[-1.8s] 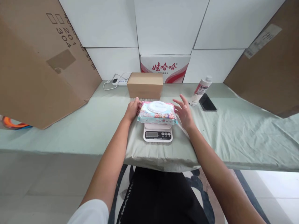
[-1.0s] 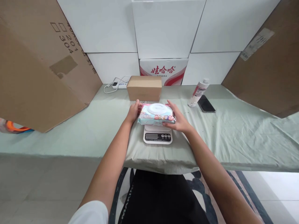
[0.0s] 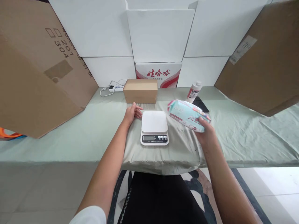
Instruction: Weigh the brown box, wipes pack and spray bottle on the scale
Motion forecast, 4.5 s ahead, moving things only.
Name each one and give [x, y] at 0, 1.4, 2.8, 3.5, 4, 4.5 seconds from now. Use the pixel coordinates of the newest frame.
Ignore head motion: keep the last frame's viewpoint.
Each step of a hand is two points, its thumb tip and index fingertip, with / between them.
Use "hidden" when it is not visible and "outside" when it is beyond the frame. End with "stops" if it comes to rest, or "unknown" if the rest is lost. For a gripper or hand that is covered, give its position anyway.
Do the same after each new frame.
colorful wet wipes pack: [188, 116] [201, 125] stops
white bottle with pink label: [194, 92] [159, 105] [175, 97] [186, 98] [191, 99] [191, 99]
left hand: [136, 100]/[142, 110] [139, 102]/[143, 110] [140, 102]/[143, 110] [140, 102]/[143, 110] [129, 100]/[124, 95] [129, 100]/[126, 93]
right hand: [196, 117]/[194, 112] [151, 112]/[156, 108] [162, 104]/[172, 94] unknown

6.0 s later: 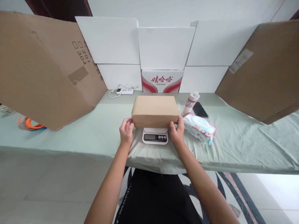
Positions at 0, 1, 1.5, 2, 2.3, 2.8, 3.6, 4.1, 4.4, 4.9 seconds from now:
right hand: [171, 121]/[174, 111] [174, 122]/[179, 114] [163, 134]/[170, 137] [160, 135]/[168, 137] [165, 132]/[173, 128] [170, 122]/[181, 112] [169, 128]/[181, 116] [168, 129]/[184, 115] stops

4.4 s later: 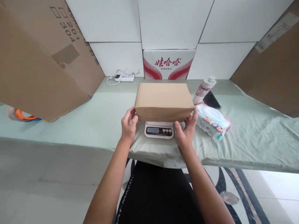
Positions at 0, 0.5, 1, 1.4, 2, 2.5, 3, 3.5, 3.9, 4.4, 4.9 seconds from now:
colorful wet wipes pack: [213, 121] [213, 121] [213, 121] [213, 121] [213, 121] [213, 121] [213, 121] [213, 121] [207, 119] [205, 120] [189, 114]
small brown cardboard box: [164, 101] [164, 102] [164, 102] [162, 87] [146, 80] stops
left hand: [137, 115]/[137, 107] [137, 115]/[137, 107] [138, 115]/[137, 106] [135, 104]/[135, 93] [126, 79]/[133, 77] [130, 83]/[132, 81] [133, 85]/[133, 83] [133, 87]/[130, 85] [138, 106]/[135, 98] [144, 110]/[143, 103] [144, 110]/[143, 104]
right hand: [175, 122]/[195, 107] [176, 123]/[196, 108] [176, 123]/[195, 108] [179, 111]/[197, 91] [158, 83]/[164, 76] [159, 81]/[165, 74] [187, 114]/[192, 102] [230, 136]/[241, 131] [205, 124]/[217, 110] [199, 120]/[208, 112] [183, 114]/[185, 102]

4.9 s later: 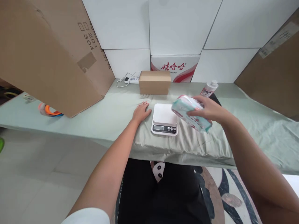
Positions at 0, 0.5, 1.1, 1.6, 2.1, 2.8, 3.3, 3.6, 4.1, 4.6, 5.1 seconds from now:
colorful wet wipes pack: [192, 114] [167, 109] [167, 110] [167, 110] [167, 110] [167, 110] [167, 110] [167, 110] [175, 112] [210, 123] [208, 118]
white bottle with pink label: [208, 90] [208, 90] [208, 90] [208, 90] [208, 90] [208, 90] [208, 90] [208, 90] [208, 90] [208, 90] [202, 89]
right hand: [187, 113]/[188, 103] [165, 115]/[159, 102] [194, 103]/[192, 109] [185, 107]/[180, 102] [186, 106]/[180, 102] [182, 114]/[182, 100] [176, 119]/[181, 98] [168, 119]/[168, 97] [171, 115]/[168, 100] [201, 119]/[207, 107] [194, 91]/[199, 90]

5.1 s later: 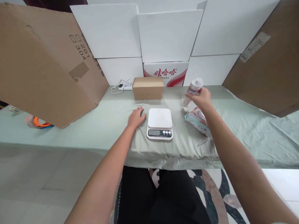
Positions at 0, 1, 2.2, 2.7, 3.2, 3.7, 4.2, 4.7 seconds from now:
white bottle with pink label: [192, 92] [161, 105] [160, 104] [199, 94] [201, 96] stops
small brown cardboard box: [148, 88] [148, 88] [148, 88] [148, 88] [148, 88] [148, 88] [150, 85] [162, 103]
left hand: [144, 114]/[145, 109] [144, 114]/[144, 109] [136, 103]/[139, 106] [136, 103]/[138, 106] [136, 103]/[138, 106] [133, 100]/[129, 96] [137, 90]/[136, 86] [142, 121]/[138, 109]
right hand: [186, 94]/[190, 92] [169, 106]/[168, 96] [154, 111]/[159, 102] [193, 94]/[199, 88] [195, 98]/[201, 92] [168, 85]/[172, 84] [161, 86]/[162, 82] [176, 121]/[185, 108]

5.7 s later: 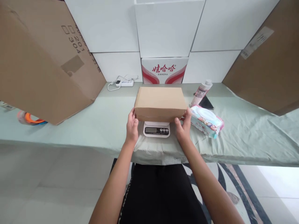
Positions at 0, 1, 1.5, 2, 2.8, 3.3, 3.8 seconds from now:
small brown cardboard box: [161, 104] [161, 102] [154, 84] [152, 87] stops
left hand: [136, 118]/[135, 107] [139, 117]/[136, 106] [136, 86]/[137, 83] [133, 88]/[136, 86] [133, 90]/[136, 90] stops
right hand: [175, 118]/[184, 106] [178, 116]/[187, 102] [167, 86]/[171, 79] [167, 90]/[170, 84] [172, 91]/[175, 87] [169, 92]/[172, 88] [167, 94]/[170, 90]

